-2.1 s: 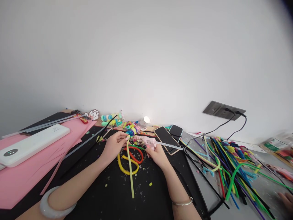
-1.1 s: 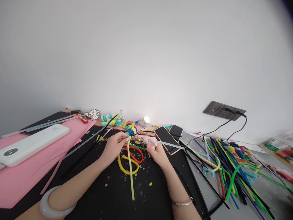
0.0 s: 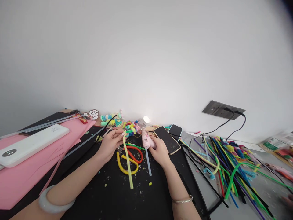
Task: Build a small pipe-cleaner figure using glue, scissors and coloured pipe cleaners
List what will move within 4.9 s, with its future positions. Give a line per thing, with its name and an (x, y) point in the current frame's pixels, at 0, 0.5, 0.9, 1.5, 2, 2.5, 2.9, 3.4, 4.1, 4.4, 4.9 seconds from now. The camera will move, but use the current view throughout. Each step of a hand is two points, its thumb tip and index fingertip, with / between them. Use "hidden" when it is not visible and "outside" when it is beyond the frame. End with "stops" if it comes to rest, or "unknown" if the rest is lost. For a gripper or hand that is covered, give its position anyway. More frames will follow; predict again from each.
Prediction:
yellow-green pipe cleaner with green wrapped end: (128, 158) (136, 163) (151, 157) (157, 147) (155, 144) (159, 149) (157, 152) (158, 152) (151, 160) (150, 160) (152, 156)
left hand: (127, 133)/(124, 133) (131, 136)/(129, 136) (135, 141)/(133, 142) (138, 151)/(139, 153) (139, 153)/(139, 154) (138, 149)/(139, 147) (137, 149)/(137, 150) (137, 146)/(138, 142) (136, 142)/(137, 142) (136, 142)/(135, 140) (135, 141)/(134, 140)
right hand: (151, 146)/(148, 137) (139, 152)/(139, 142) (142, 145)/(141, 151) (148, 141)/(146, 147) (145, 142)/(145, 148) (142, 144)/(144, 148) (141, 145)/(143, 148) (143, 143)/(143, 145) (141, 148)/(137, 147) (141, 149)/(136, 147) (144, 147)/(140, 148)

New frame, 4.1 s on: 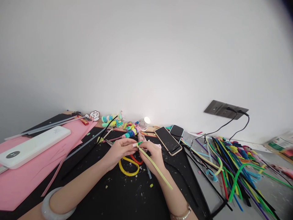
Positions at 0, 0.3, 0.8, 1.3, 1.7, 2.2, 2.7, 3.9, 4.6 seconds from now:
pink hot glue gun: (142, 137) (142, 137) (142, 137) (142, 137) (142, 137) (150, 141) hidden (151, 143) (154, 141)
yellow-green pipe cleaner with green wrapped end: (152, 161) (151, 161) (153, 157) (152, 159) (145, 145) (128, 167) (138, 159) (139, 160) (140, 161)
left hand: (137, 143)/(137, 143) (136, 143)/(136, 141) (136, 142)/(134, 142) (134, 141)/(134, 140) (130, 136)/(129, 134) (129, 138)/(128, 135) (131, 138)/(131, 137) stops
right hand: (142, 149)/(138, 148) (142, 150)/(137, 148) (144, 148)/(141, 149) (143, 148)/(138, 149) (152, 149)/(149, 137) (156, 147)/(154, 137) unknown

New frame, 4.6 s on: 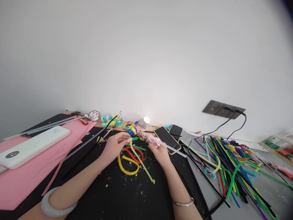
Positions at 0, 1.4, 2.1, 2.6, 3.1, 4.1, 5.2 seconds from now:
pink hot glue gun: (153, 141) (144, 138) stops
yellow-green pipe cleaner with green wrapped end: (140, 160) (154, 158) (157, 145) (155, 143) (158, 144) (155, 151) (156, 149)
left hand: (132, 140)/(131, 137) (136, 145)/(134, 143) (137, 152)/(137, 152) (139, 153)/(138, 153) (137, 147)/(138, 142) (136, 144)/(137, 145) (140, 152)/(140, 154)
right hand: (149, 143)/(146, 139) (139, 149)/(143, 154) (145, 142)/(146, 149) (144, 143)/(146, 149) (145, 141)/(146, 143) (144, 146)/(140, 148) (144, 145)/(143, 149)

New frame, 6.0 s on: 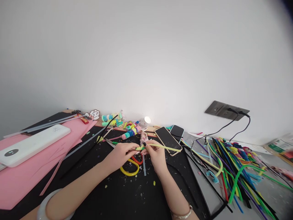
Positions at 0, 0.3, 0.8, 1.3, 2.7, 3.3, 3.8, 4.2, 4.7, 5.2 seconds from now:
left hand: (138, 151)/(141, 149) (138, 150)/(141, 146) (137, 147)/(137, 144) (134, 142)/(128, 149) (135, 140)/(133, 145) (133, 139)/(126, 149) (138, 143)/(138, 146) (137, 145)/(137, 143) stops
right hand: (144, 144)/(144, 144) (145, 143)/(144, 144) (144, 145)/(143, 146) (144, 145)/(143, 146) (145, 144)/(144, 145) (146, 144)/(145, 145) (144, 146)/(141, 147) (142, 147)/(139, 148) (143, 147)/(139, 148) (143, 146)/(142, 145)

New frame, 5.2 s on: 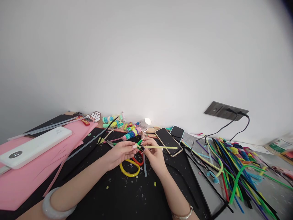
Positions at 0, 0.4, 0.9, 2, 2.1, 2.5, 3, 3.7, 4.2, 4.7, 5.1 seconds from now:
pink hot glue gun: (144, 136) (144, 136) (144, 136) (144, 136) (144, 136) (144, 136) (144, 136) (144, 136) (144, 136) (144, 136) (147, 143)
yellow-green pipe cleaner with green wrapped end: (156, 147) (155, 147) (155, 145) (154, 143) (154, 143) (154, 144) (155, 146) (155, 145) (153, 152) (148, 146) (148, 147)
left hand: (137, 146)/(137, 145) (139, 146)/(137, 146) (140, 152)/(138, 153) (142, 156)/(141, 152) (142, 156)/(140, 153) (142, 154)/(140, 155) (138, 150)/(137, 152) (139, 149)/(139, 150) (138, 146)/(137, 147) (135, 141)/(134, 142) (132, 139)/(133, 138)
right hand: (143, 147)/(142, 146) (144, 146)/(144, 150) (144, 146)/(143, 149) (144, 145)/(144, 150) (144, 145)/(145, 150) (144, 146)/(144, 151) (143, 147)/(141, 149) (143, 146)/(143, 148) (140, 150)/(140, 152) (152, 149)/(149, 138) (155, 150)/(152, 140)

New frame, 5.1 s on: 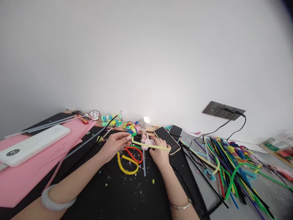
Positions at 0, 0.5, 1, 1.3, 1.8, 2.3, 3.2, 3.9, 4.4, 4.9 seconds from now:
pink hot glue gun: (146, 141) (159, 135) (151, 142) (149, 143) (149, 143) (149, 143) (150, 143) (155, 136) (145, 143) (144, 140)
yellow-green pipe cleaner with green wrapped end: (146, 145) (144, 162) (137, 147) (137, 148) (137, 148) (137, 148) (138, 150) (140, 172) (137, 179) (146, 158)
left hand: (131, 137)/(132, 136) (135, 145)/(133, 146) (131, 138)/(128, 139) (130, 138)/(128, 139) (131, 139)/(128, 139) (131, 139)/(129, 139) (132, 139)/(130, 141) (133, 146)/(133, 146) (134, 147)/(132, 148) (134, 141)/(132, 143)
right hand: (153, 148)/(151, 138) (156, 138)/(156, 135) (146, 145)/(144, 141) (144, 146)/(142, 141) (144, 147)/(141, 142) (145, 146)/(142, 144) (146, 146)/(145, 147) (152, 140)/(152, 136) (151, 150)/(149, 140) (138, 153)/(142, 152)

